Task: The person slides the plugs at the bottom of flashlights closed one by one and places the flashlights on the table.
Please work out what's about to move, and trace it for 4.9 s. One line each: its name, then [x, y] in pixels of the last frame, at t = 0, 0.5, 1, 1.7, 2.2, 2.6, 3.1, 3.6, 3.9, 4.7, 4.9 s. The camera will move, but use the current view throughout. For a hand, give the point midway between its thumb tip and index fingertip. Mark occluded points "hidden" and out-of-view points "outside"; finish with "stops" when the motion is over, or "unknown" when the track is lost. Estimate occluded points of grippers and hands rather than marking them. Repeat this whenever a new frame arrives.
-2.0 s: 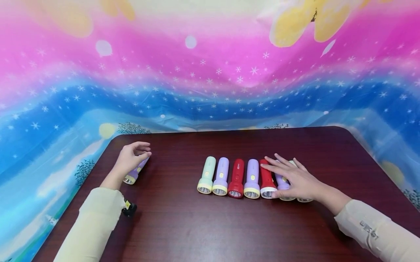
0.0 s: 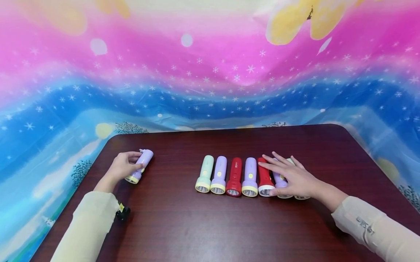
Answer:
purple flashlight with yellow rim: [140, 166] [140, 163] [142, 159] [150, 155] [161, 153] [171, 151] [186, 152] [198, 156] [203, 158] [207, 159] [208, 159]
left hand: [144, 160] [143, 157] [143, 153] [151, 149] [162, 147] [173, 145] [187, 146] [201, 150] [206, 152] [210, 154] [210, 154]

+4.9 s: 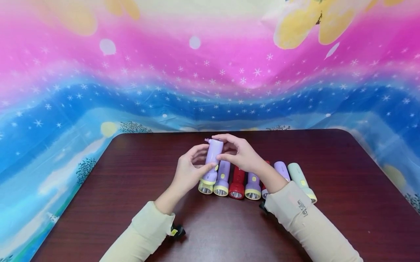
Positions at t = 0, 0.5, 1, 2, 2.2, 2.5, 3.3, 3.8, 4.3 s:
purple flashlight with yellow rim: [213, 160] [213, 161] [213, 160] [212, 160] [212, 160] [212, 160] [206, 156] [198, 159] [196, 164]
left hand: [215, 156] [215, 157] [215, 156] [214, 156] [214, 156] [214, 156] [206, 167] [197, 168] [194, 171]
right hand: [216, 148] [217, 149] [217, 149] [217, 149] [218, 149] [218, 150] [211, 143] [204, 147] [201, 151]

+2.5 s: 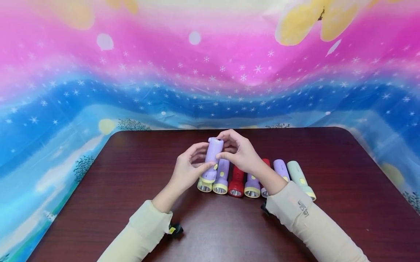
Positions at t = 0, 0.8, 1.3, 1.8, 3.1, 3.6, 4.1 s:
purple flashlight with yellow rim: [212, 159] [206, 154] [198, 157] [195, 162] [194, 169] stops
left hand: [214, 155] [205, 165] [196, 166] [193, 169] [192, 173] stops
right hand: [218, 148] [210, 141] [203, 145] [200, 149] [200, 155] stops

